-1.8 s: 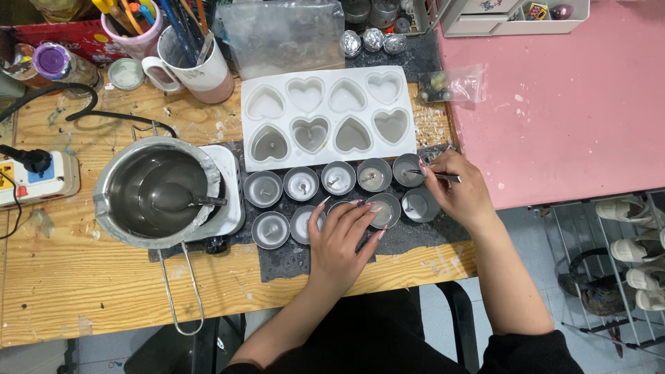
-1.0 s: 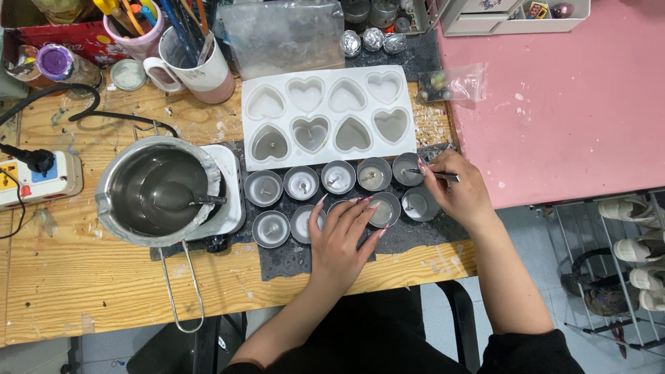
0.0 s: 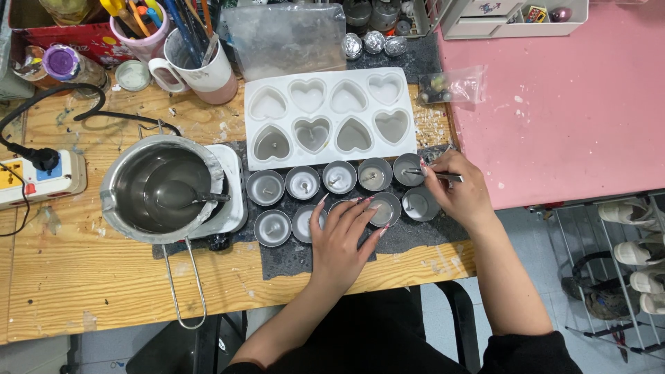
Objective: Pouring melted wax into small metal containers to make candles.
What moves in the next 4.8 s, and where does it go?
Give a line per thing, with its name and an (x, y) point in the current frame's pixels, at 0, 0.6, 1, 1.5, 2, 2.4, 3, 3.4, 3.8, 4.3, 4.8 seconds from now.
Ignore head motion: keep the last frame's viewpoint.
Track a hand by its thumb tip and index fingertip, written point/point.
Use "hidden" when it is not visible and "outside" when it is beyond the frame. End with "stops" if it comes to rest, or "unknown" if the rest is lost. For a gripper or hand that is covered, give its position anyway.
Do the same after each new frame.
metal tweezers: (435, 175) (422, 190) (393, 180) (413, 163) (420, 164) (421, 165) (400, 180) (412, 167) (412, 166) (419, 164) (457, 168)
left hand: (381, 233)/(372, 210) (382, 233)/(375, 207) (381, 232)/(374, 208) (381, 233)/(372, 208) (381, 233)/(372, 207) (380, 232)/(371, 205) (379, 231)/(371, 205) (380, 232)/(370, 204) (379, 232)/(371, 205) (387, 225)/(368, 189) (385, 215)/(364, 173)
right hand: (424, 171)/(438, 172) (401, 193)/(412, 183) (376, 184)/(387, 179) (401, 162)/(412, 157) (410, 162)/(421, 157) (408, 164)/(420, 158) (385, 185)/(396, 178) (400, 167)/(409, 163) (404, 163)/(413, 158) (409, 161)/(420, 155) (443, 162)/(458, 158)

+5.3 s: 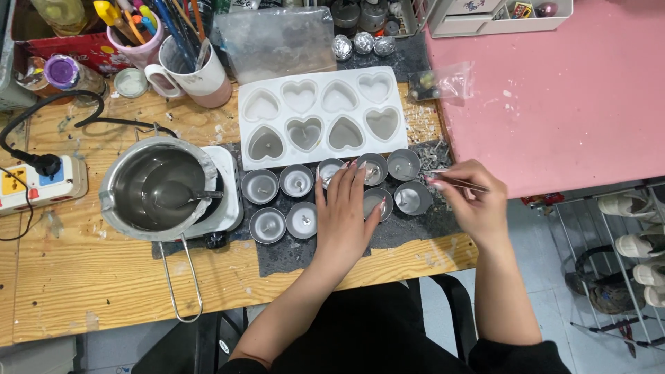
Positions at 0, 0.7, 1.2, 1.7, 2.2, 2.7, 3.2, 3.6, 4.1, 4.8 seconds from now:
metal tweezers: (457, 183) (398, 165) (433, 155) (485, 189) (492, 193) (495, 186) (490, 190) (497, 195) (417, 166) (392, 163)
left hand: (379, 207)/(361, 169) (380, 203)/(358, 163) (380, 204)/(357, 164) (386, 209)/(369, 168) (411, 203)/(414, 182) (411, 203)/(410, 184) (389, 205)/(388, 182) (389, 204)/(389, 178) (355, 196)/(356, 168) (356, 199)/(356, 167)
right hand: (442, 179)/(449, 172) (388, 169)/(394, 166) (421, 153)/(432, 153) (471, 183)/(486, 185) (483, 189)/(494, 191) (491, 178)/(501, 184) (482, 181)/(492, 186) (490, 185)/(504, 191) (412, 161)/(430, 152) (384, 164)/(394, 153)

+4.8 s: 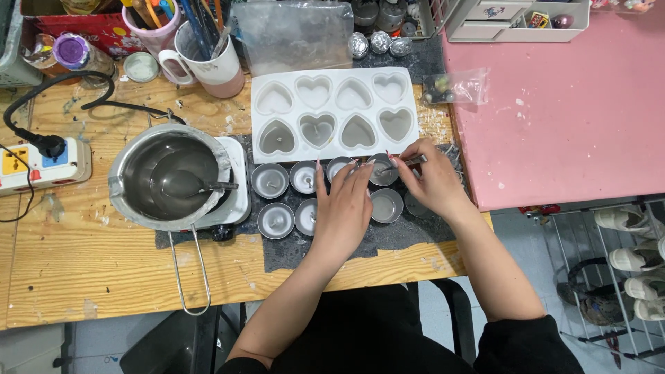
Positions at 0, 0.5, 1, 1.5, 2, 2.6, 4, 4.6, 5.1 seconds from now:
metal tweezers: (404, 163) (417, 164) (511, 180) (501, 218) (444, 202) (485, 196) (450, 208) stops
steel melting pot with wire handle: (170, 177) (170, 177) (170, 177) (170, 177) (170, 177) (170, 177) (182, 168) (192, 164) (192, 164)
metal spoon: (201, 185) (201, 185) (201, 185) (201, 185) (201, 185) (201, 185) (224, 177) stops
left hand: (366, 197)/(369, 165) (367, 195)/(368, 166) (376, 196)/(382, 166) (429, 255)/(434, 239) (416, 255)/(421, 241) (370, 281)/(382, 269) (209, 252)/(230, 262) (156, 277)/(226, 262) (193, 276)/(201, 245)
right hand: (395, 163)/(407, 153) (408, 164)/(422, 153) (496, 178)/(509, 179) (498, 213)/(503, 211) (435, 204)/(450, 191) (473, 193)/(484, 192) (256, 193)/(249, 156) (237, 287)/(226, 258) (222, 288)/(205, 261)

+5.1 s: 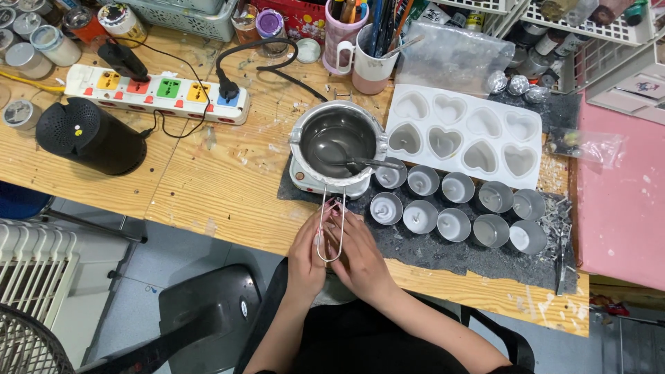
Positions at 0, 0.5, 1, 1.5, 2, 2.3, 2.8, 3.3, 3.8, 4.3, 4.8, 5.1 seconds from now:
left hand: (320, 233)/(327, 211) (319, 234)/(324, 215) (327, 235)/(325, 214) (326, 227)/(323, 215) (344, 216)/(333, 211) (347, 217)/(335, 212) stops
right hand: (329, 254)/(331, 225) (347, 247)/(352, 229) (349, 247)/(354, 230) (350, 248)/(358, 233) (363, 256)/(368, 244) (365, 256)/(370, 244) (364, 254)/(370, 242) (363, 252)/(368, 242) (363, 252)/(368, 241) (362, 252)/(369, 241) (359, 254)/(367, 238) (342, 258)/(347, 236)

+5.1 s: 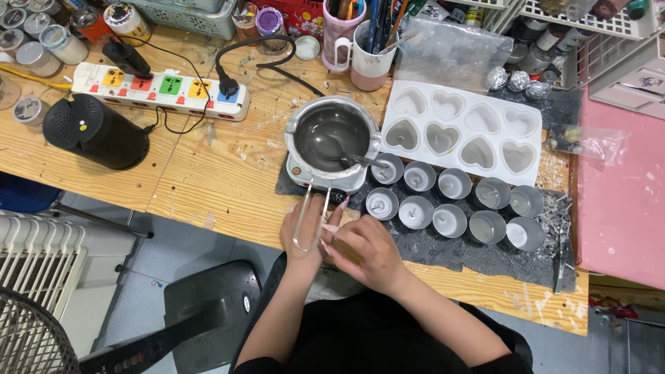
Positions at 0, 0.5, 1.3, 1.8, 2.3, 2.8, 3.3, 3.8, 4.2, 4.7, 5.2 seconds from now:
steel melting pot with wire handle: (334, 138) (335, 137) (337, 139) (334, 140) (338, 141) (444, 178) (533, 211) (529, 203) (496, 181) (488, 178) (505, 186)
metal spoon: (351, 158) (351, 158) (351, 158) (332, 171) (361, 163) (502, 202) (577, 238) (588, 236) (618, 254) (616, 251) (618, 232)
left hand: (341, 209)/(323, 208) (342, 208)/(325, 208) (248, 144)/(236, 128) (277, 199)/(283, 196) (316, 210)/(330, 221) (405, 255)/(409, 265) (475, 284)/(469, 291) (474, 274)/(472, 279) (455, 258)/(455, 261) (451, 253)/(449, 259) (464, 261)/(459, 266)
right hand: (330, 250)/(333, 227) (324, 249)/(346, 237) (383, 261)/(407, 255) (348, 201)/(345, 174) (382, 162)/(379, 155) (527, 206)/(529, 199) (628, 244)/(607, 237) outside/(645, 242) outside (664, 282)/(653, 277) outside/(662, 255)

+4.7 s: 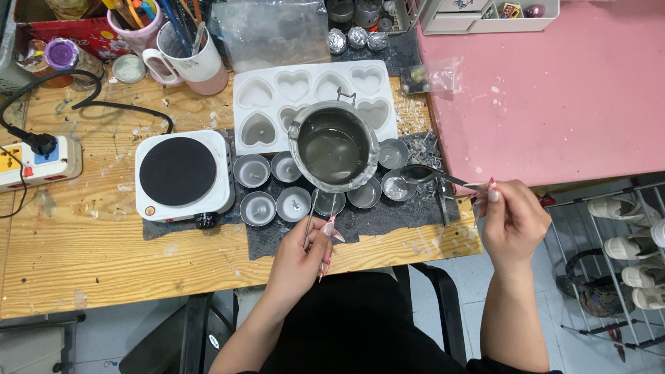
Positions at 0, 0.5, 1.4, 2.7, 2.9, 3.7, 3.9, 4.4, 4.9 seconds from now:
steel melting pot with wire handle: (334, 146) (351, 149) (339, 148) (335, 94) (329, 92) (271, 83) (271, 85) (275, 81) (278, 80)
metal spoon: (444, 177) (433, 162) (450, 169) (376, 103) (369, 103) (379, 61) (370, 59) (336, 68) (319, 95)
left hand: (330, 230)/(333, 235) (344, 233)/(344, 238) (332, 234)/(335, 237) (336, 179)/(340, 185) (331, 175)/(334, 182) (297, 155)/(301, 161) (296, 157)/(300, 162) stops
right hand: (495, 185)/(488, 184) (495, 165)/(482, 164) (517, 154)/(501, 160) (413, 77)/(400, 85) (417, 71)/(402, 79) (424, 36)/(411, 44) (402, 48)/(394, 48) (388, 58)/(380, 55) (353, 65)/(343, 73)

